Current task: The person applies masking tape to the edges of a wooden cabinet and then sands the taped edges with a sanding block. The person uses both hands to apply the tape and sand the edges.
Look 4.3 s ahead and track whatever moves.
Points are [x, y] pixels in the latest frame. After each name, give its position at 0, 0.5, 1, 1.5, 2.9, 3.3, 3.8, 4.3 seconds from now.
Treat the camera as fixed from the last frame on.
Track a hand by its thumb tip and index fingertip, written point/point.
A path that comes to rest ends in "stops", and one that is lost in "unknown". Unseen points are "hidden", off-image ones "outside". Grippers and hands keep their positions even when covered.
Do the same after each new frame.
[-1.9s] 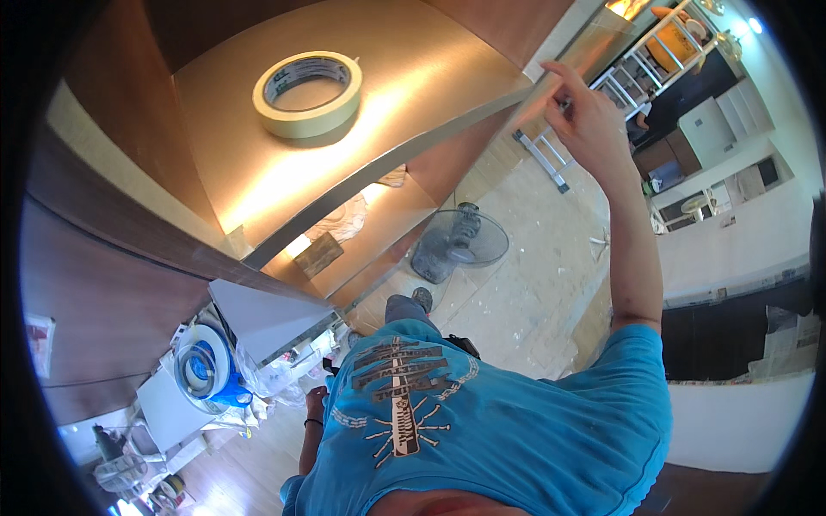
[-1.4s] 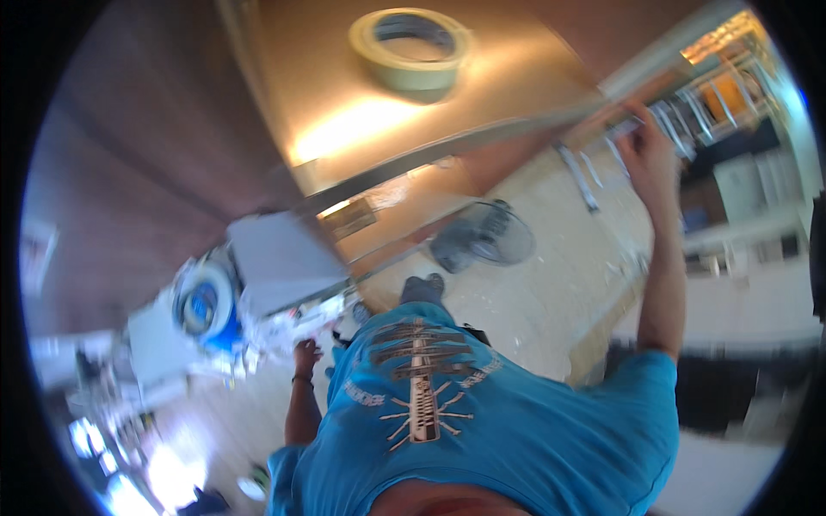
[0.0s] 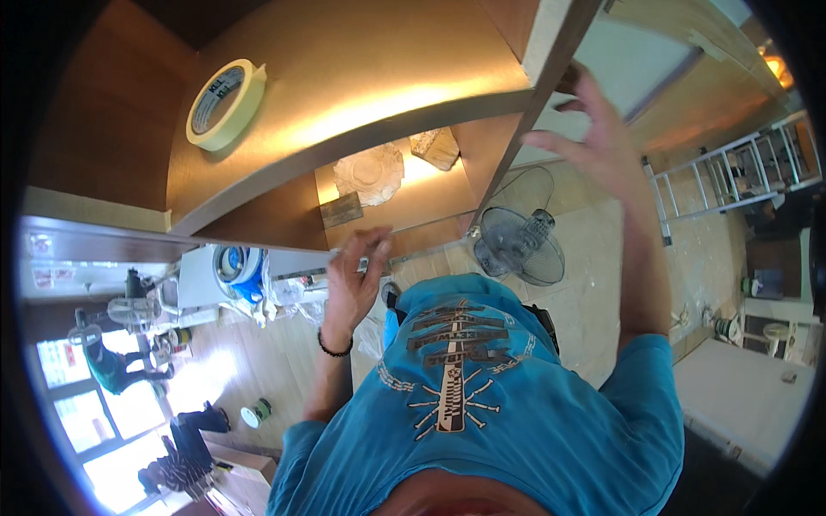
left hand: [383, 249]/[383, 236] [504, 128]/[525, 82] [512, 131]/[503, 72] [513, 116]/[515, 67] unknown
right hand: [530, 131]/[550, 56] [482, 110]/[505, 61] [477, 122]/[505, 64] [483, 112]/[494, 66] [477, 111]/[494, 75] [494, 116]/[506, 81] [479, 99]/[491, 64] [510, 75]/[511, 65]

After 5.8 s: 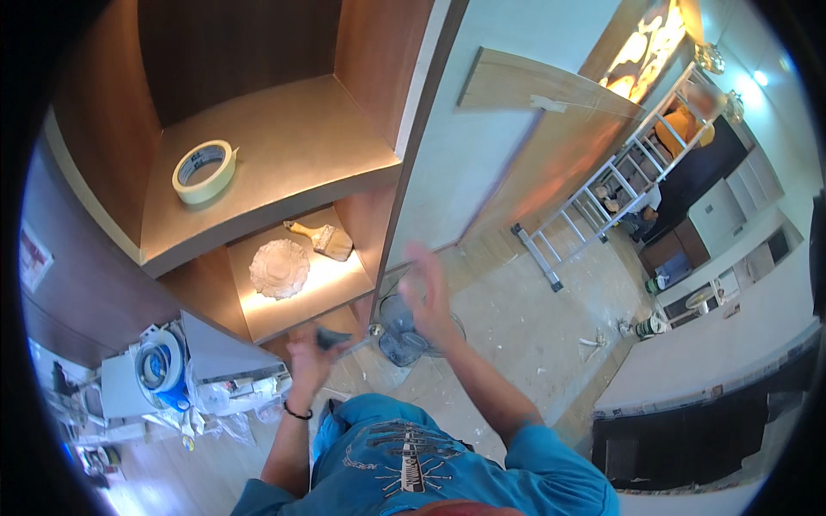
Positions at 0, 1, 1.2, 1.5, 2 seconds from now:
dark gray sandpaper pad: [330, 338] [398, 254] [400, 251] [385, 253] [351, 304]
left hand: [342, 344]/[320, 326] [418, 303]/[426, 243] [418, 304]/[428, 244] [413, 306]/[422, 248] [393, 328]/[396, 278]
right hand: [401, 273]/[414, 243] [436, 100]/[466, 85] [438, 93]/[466, 83] [447, 90]/[469, 78] [508, 74]/[546, 75]

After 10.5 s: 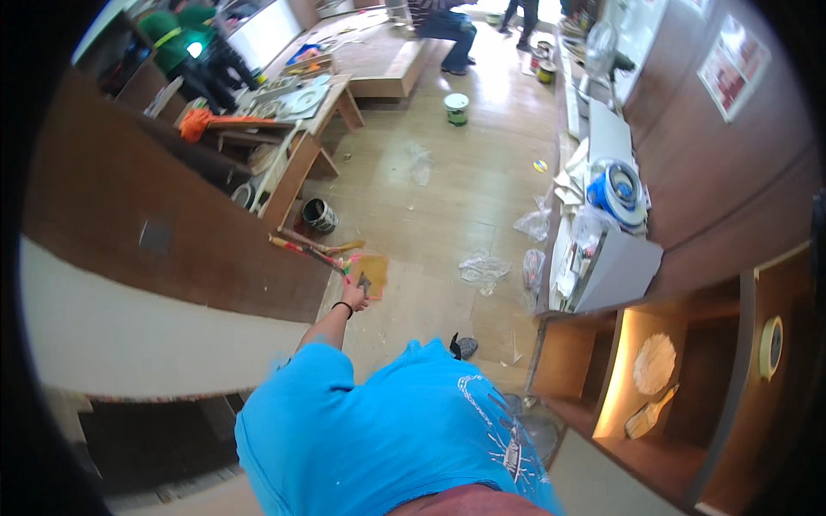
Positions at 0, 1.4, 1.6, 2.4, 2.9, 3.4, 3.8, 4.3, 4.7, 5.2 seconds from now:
dark gray sandpaper pad: [364, 283] [620, 411] [614, 413] [702, 479] outside hidden hidden outside hidden hidden
left hand: [364, 285]/[367, 281] [614, 398]/[623, 414] [612, 405]/[613, 425] [695, 474]/[715, 489] unknown

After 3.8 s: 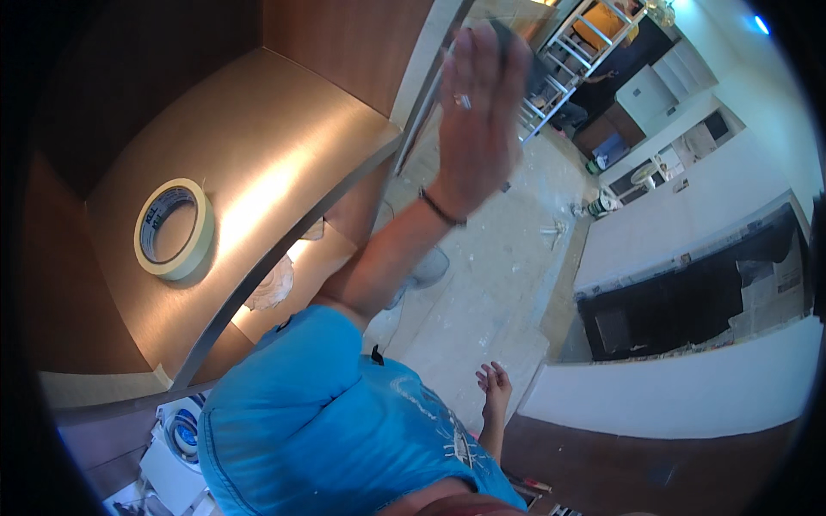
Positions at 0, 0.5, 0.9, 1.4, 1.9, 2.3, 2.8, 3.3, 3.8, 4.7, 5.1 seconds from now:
dark gray sandpaper pad: [512, 59] [538, 277] [466, 92] [493, 26] [452, 57] [443, 73] [445, 75] [450, 86] [486, 40] [500, 192] [501, 239]
left hand: [504, 113]/[524, 59] [519, 310]/[552, 281] [463, 141]/[481, 96] [490, 73]/[491, 18] [470, 90]/[461, 39] [465, 96]/[454, 49] [469, 107]/[453, 63] [453, 110]/[451, 70] [468, 75]/[482, 26] [462, 79]/[476, 24] [492, 134]/[493, 80]
right hand: [491, 370]/[492, 363] [562, 292]/[551, 270] [529, 249]/[548, 204] [521, 321]/[526, 303] [518, 324]/[520, 309] [512, 324]/[513, 309] [510, 330]/[511, 316] [503, 333]/[503, 320] [500, 330]/[500, 317] [490, 322]/[489, 309] [492, 330]/[494, 316]

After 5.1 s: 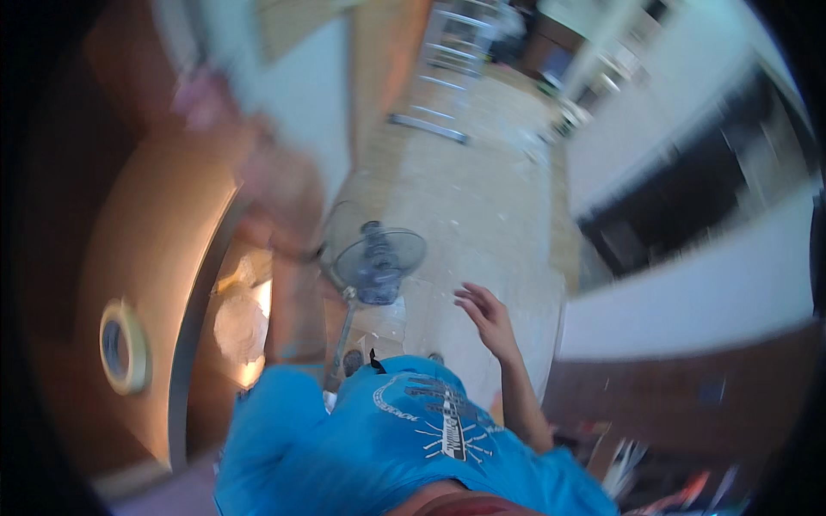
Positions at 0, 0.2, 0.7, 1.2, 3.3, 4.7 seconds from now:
dark gray sandpaper pad: [410, 215] [425, 232] [510, 285] [506, 273] [156, 71] [348, 296]
left hand: [311, 121]/[274, 68] [422, 247]/[423, 218] [491, 285]/[491, 265] [484, 283]/[492, 259] [141, 400]/[130, 395] [368, 352]/[341, 357]
right hand: [467, 301]/[465, 283] [455, 290]/[456, 264] [511, 295]/[512, 283] [499, 280]/[509, 264] [183, 58]/[131, 109] [342, 294]/[330, 301]

